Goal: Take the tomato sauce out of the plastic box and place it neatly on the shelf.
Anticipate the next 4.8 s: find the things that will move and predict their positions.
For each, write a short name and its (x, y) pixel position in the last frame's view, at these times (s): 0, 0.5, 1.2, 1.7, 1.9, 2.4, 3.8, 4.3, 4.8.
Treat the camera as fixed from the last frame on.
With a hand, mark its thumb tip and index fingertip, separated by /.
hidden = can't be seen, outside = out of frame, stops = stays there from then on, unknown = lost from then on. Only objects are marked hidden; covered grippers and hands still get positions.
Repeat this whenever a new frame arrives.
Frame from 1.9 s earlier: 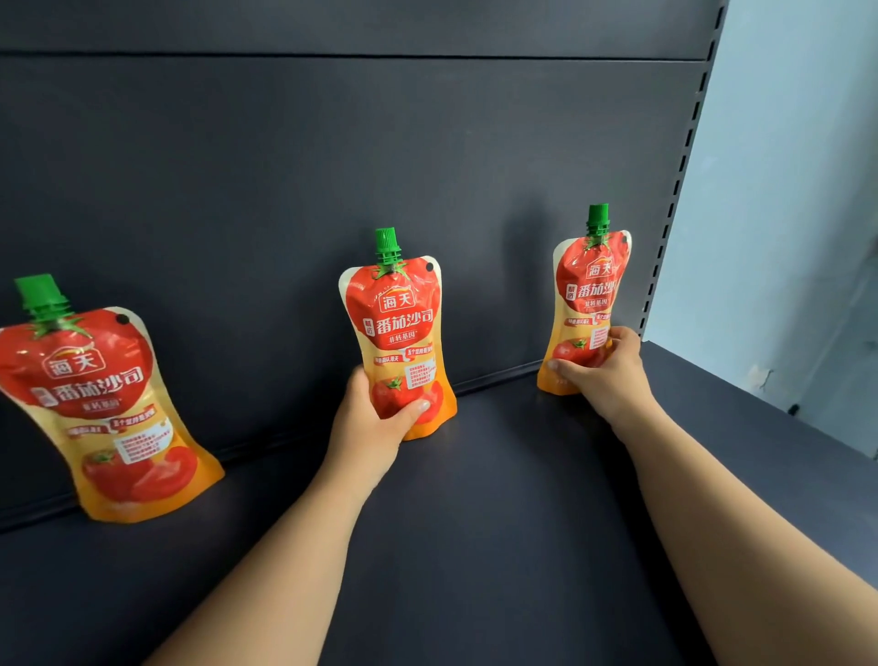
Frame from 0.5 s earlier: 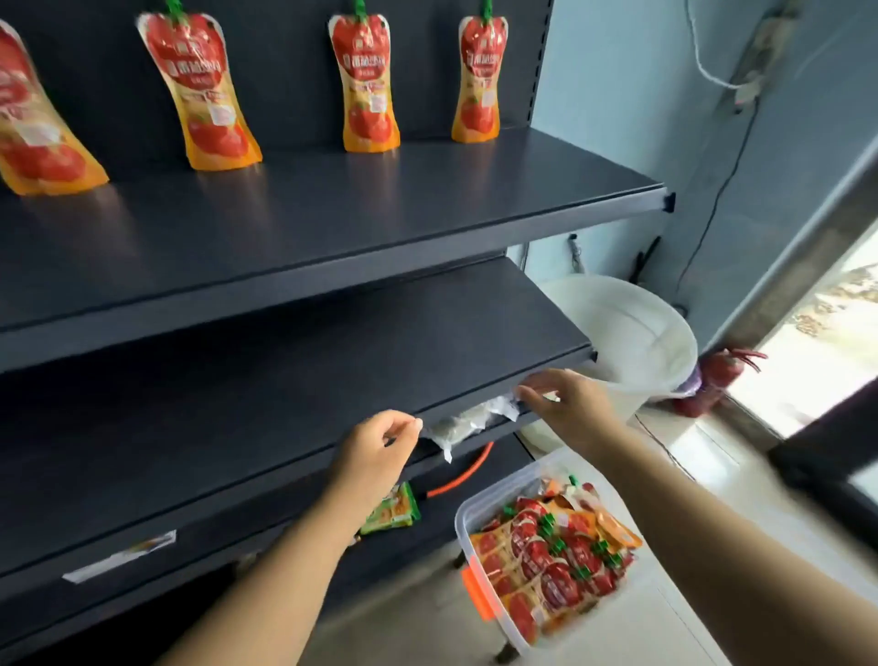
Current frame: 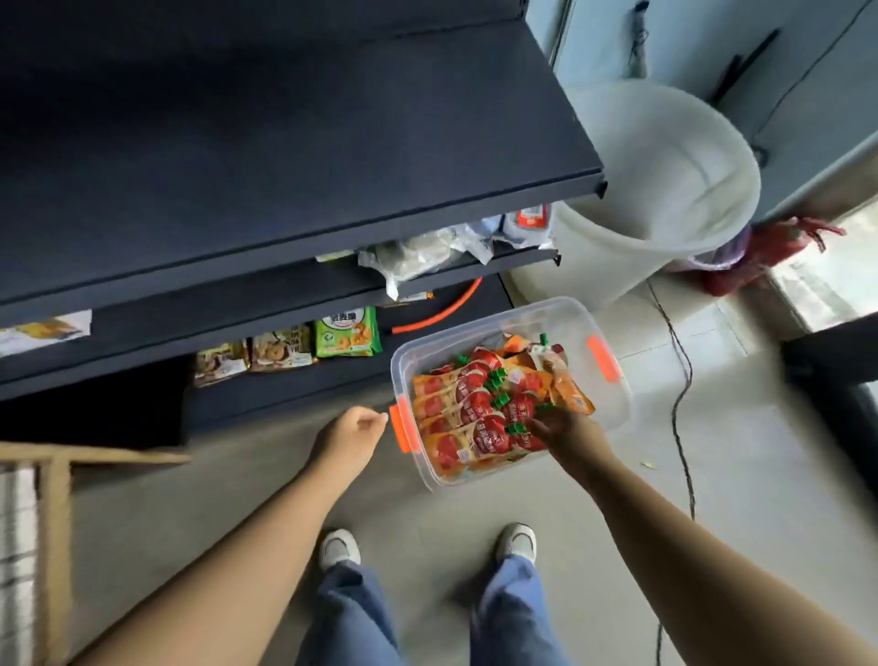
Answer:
red tomato sauce pouch with green cap: (471, 442) (471, 442) (469, 449) (487, 419) (470, 435) (446, 455) hidden hidden hidden
red tomato sauce pouch with green cap: (457, 413) (457, 413) (457, 413) (466, 415) (470, 416) (478, 418) hidden hidden hidden
left hand: (384, 412)/(386, 421) (427, 442)/(394, 450) (439, 432)/(415, 432) (497, 434)/(481, 401) (485, 429)/(482, 420) (455, 434)/(451, 436) unknown
right hand: (523, 419)/(529, 422) (505, 425)/(512, 418) (478, 434)/(480, 431) (502, 397)/(493, 391) (504, 372)/(500, 379) (477, 420)/(491, 419) unknown

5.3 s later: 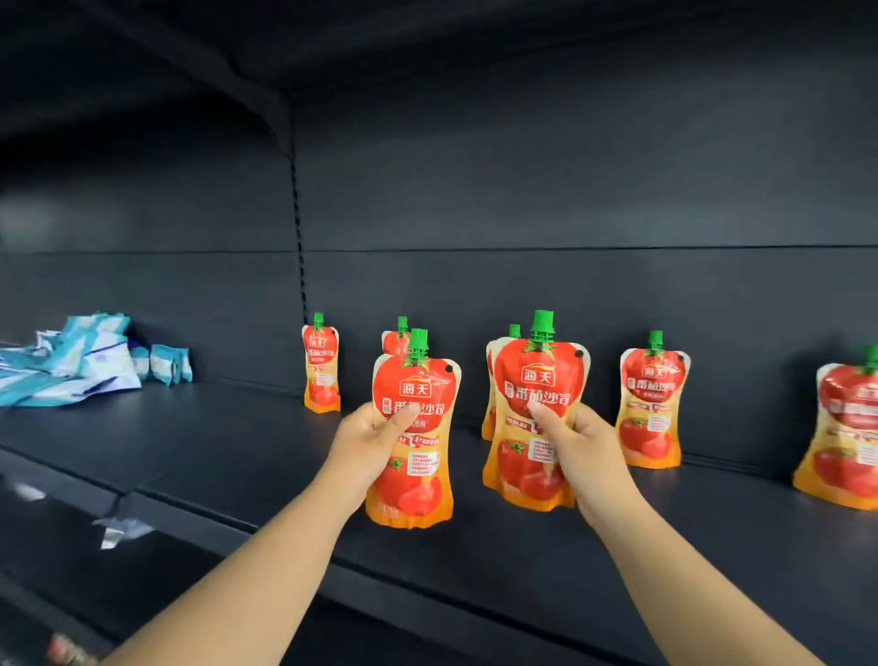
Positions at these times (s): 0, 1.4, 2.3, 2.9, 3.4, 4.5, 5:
red tomato sauce pouch with green cap: (413, 439) (314, 392) (324, 368) (323, 368) (324, 367) (320, 367) (307, 358)
red tomato sauce pouch with green cap: (535, 422) (430, 405) (430, 400) (426, 401) (432, 396) (427, 386) (389, 368)
left hand: (416, 397)/(413, 404) (342, 412)/(290, 393) (346, 389)/(320, 372) (344, 389)/(317, 365) (345, 388)/(317, 365) (340, 387)/(296, 368) (378, 468)/(382, 454)
right hand: (529, 396)/(527, 402) (400, 407)/(415, 398) (395, 408)/(414, 390) (396, 410)/(410, 395) (397, 407)/(415, 392) (391, 406)/(416, 389) (456, 470)/(470, 456)

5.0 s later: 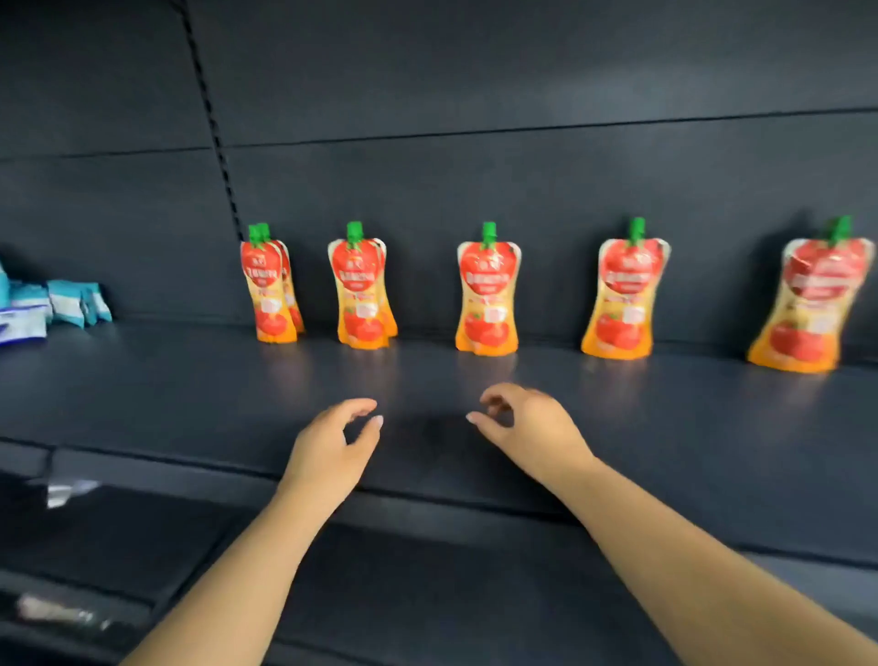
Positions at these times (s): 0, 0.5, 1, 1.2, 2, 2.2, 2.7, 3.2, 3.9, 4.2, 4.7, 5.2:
left hand: (376, 416)/(378, 398) outside outside outside outside outside outside outside outside unknown
right hand: (470, 409)/(481, 391) outside unknown

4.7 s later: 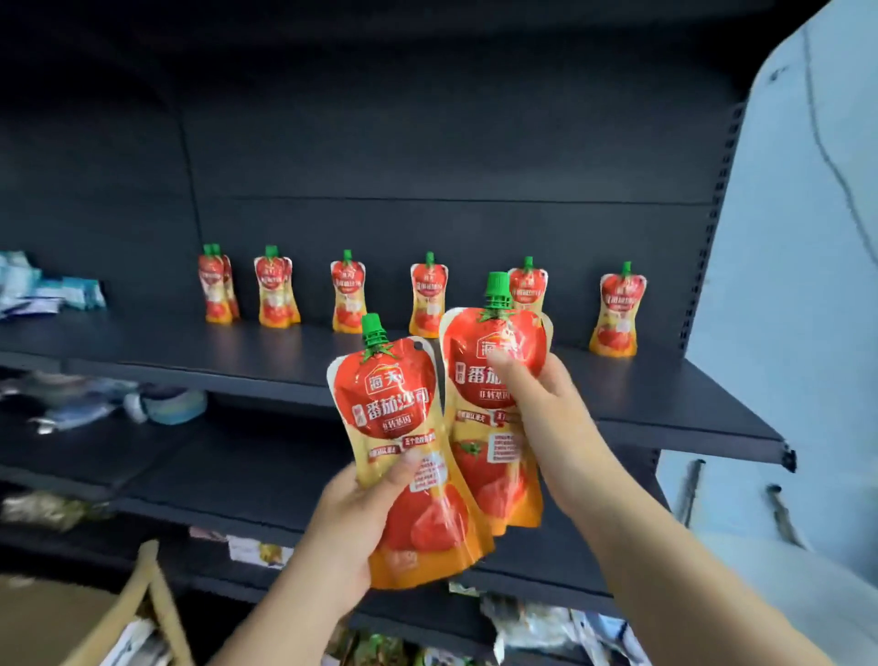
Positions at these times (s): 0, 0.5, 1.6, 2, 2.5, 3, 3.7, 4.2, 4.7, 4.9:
red tomato sauce pouch with green cap: (405, 460) (252, 384) (330, 305) (341, 301) (347, 297) (354, 296) (346, 293) stops
red tomato sauce pouch with green cap: (492, 415) (336, 363) (420, 308) (424, 306) (429, 300) stops
left hand: (436, 454)/(428, 452) (252, 376)/(279, 377) (340, 303)/(337, 297) (352, 308)/(334, 295) (356, 300)/(336, 292) (370, 306)/(341, 288) (364, 302)/(334, 285) (357, 321)/(327, 297) (357, 320)/(330, 301) (351, 315)/(321, 301)
right hand: (486, 348)/(487, 344) (306, 333)/(326, 328) (410, 295)/(427, 287) (406, 317)/(430, 302) (410, 313)/(438, 300) (406, 316)/(444, 293) (411, 311)/(439, 292) (414, 321)/(449, 298) (418, 322)/(440, 304) (415, 321)/(448, 310)

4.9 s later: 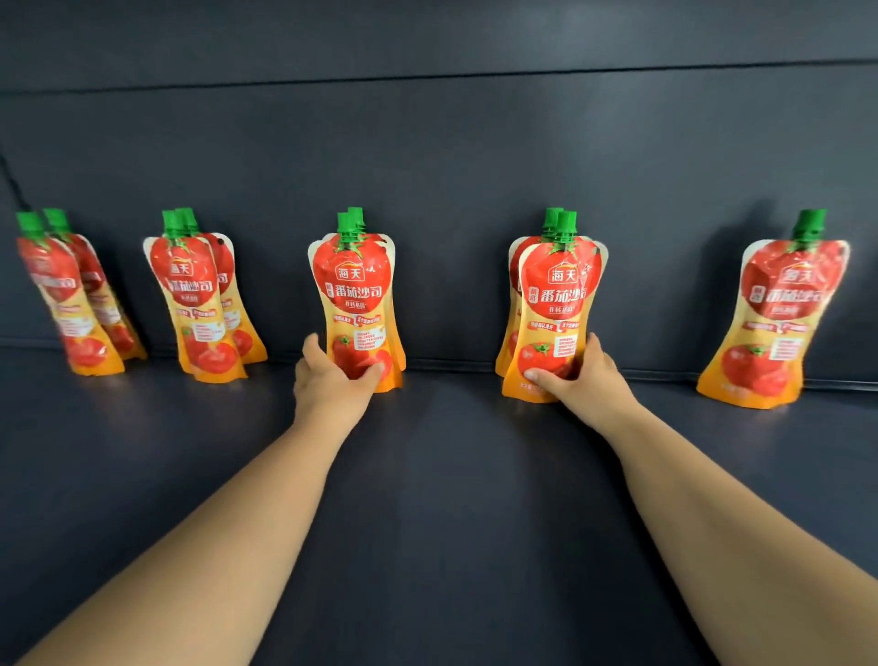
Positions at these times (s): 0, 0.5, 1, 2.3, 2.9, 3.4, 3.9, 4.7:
left hand: (378, 361)/(309, 330) (397, 657)/(420, 626) unknown
right hand: (520, 368)/(572, 332) outside/(710, 588) unknown

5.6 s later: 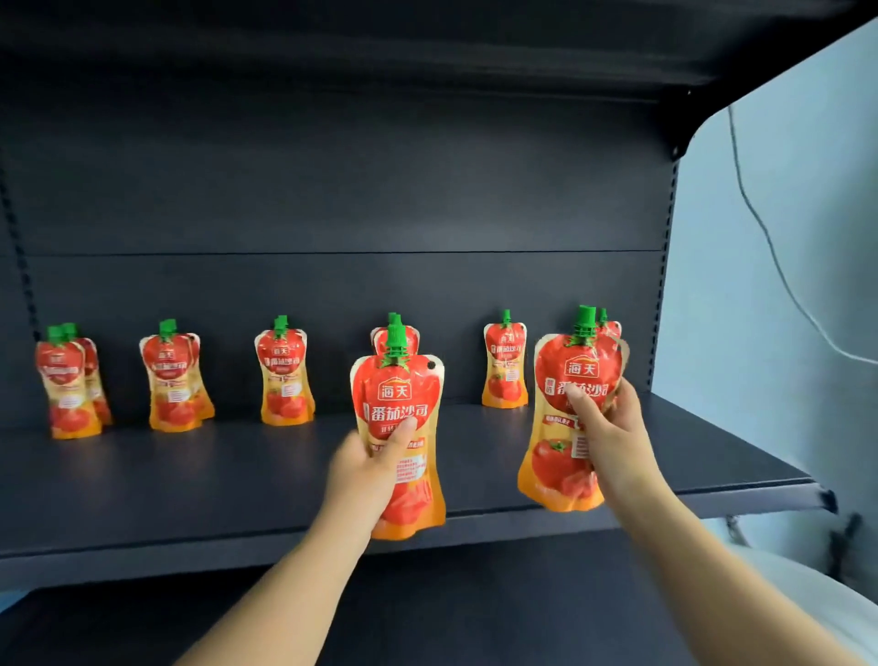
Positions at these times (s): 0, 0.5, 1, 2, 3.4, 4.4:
red tomato sauce pouch with green cap: (573, 419) (583, 405) (619, 374) (587, 351) (587, 352) (579, 384)
red tomato sauce pouch with green cap: (399, 444) (497, 409) (517, 372) (506, 357) (507, 357) (507, 383)
left hand: (410, 409)/(399, 416) (512, 425)/(486, 404) (528, 392)/(507, 383) (518, 376)/(492, 370) (520, 377)/(487, 362) (537, 523)/(541, 530)
right hand: (567, 380)/(578, 366) (557, 439)/(581, 393) (609, 395)/(626, 379) (577, 374)/(596, 365) (570, 382)/(598, 364) (600, 544)/(604, 548)

